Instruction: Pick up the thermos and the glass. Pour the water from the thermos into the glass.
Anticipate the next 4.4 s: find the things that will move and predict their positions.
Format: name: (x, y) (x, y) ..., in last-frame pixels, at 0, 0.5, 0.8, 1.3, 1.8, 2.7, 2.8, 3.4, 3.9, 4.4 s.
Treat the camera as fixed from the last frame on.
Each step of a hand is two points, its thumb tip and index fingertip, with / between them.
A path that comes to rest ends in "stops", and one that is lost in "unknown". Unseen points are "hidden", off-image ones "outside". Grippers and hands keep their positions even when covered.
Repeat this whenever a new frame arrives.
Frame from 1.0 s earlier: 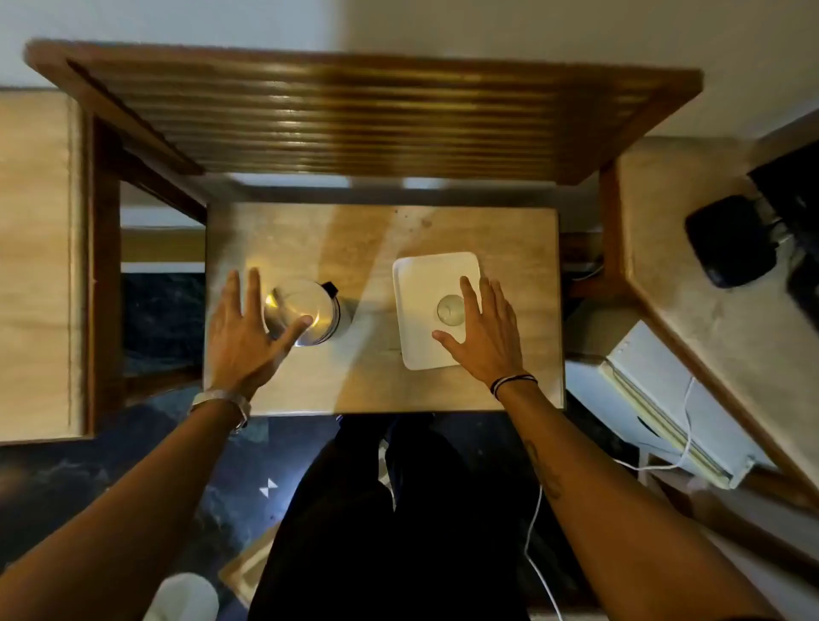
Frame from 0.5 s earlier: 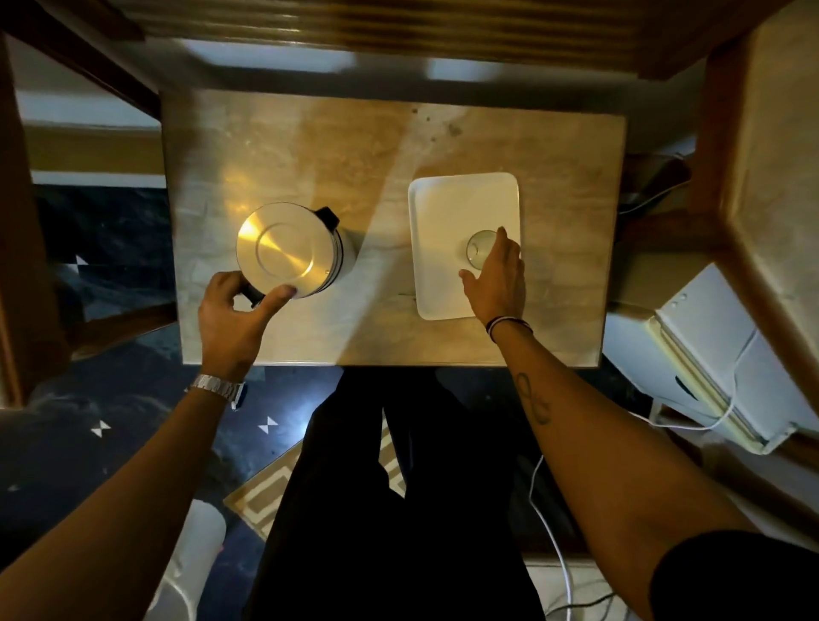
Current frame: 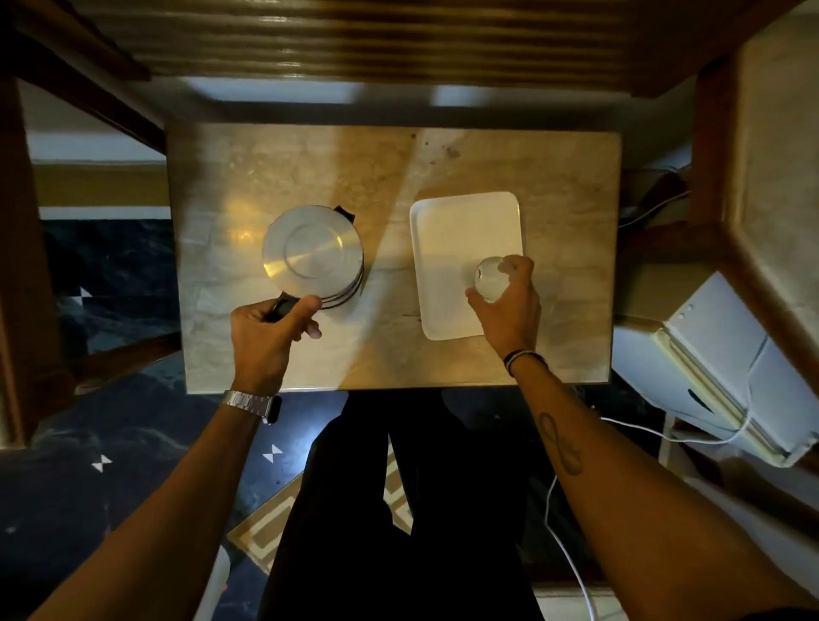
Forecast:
steel thermos with blue band: (316, 260) (262, 229) hidden hidden hidden hidden hidden hidden hidden hidden
clear drinking glass: (493, 278) (591, 224) hidden hidden hidden hidden hidden hidden hidden hidden
left hand: (321, 292)/(321, 317) (73, 36)/(163, 269) unknown
right hand: (465, 293)/(506, 265) (546, 240)/(646, 155) unknown

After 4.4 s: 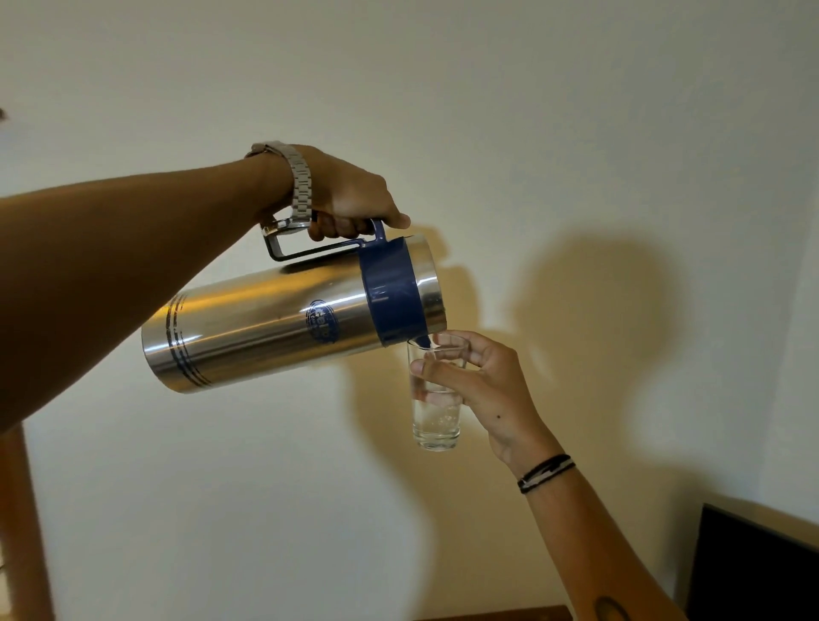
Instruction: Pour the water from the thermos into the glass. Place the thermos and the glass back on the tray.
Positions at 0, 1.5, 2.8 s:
steel thermos with blue band: (297, 316) outside outside
clear drinking glass: (436, 394) outside outside
left hand: (404, 223)/(361, 225) outside outside
right hand: (418, 371)/(434, 344) outside outside

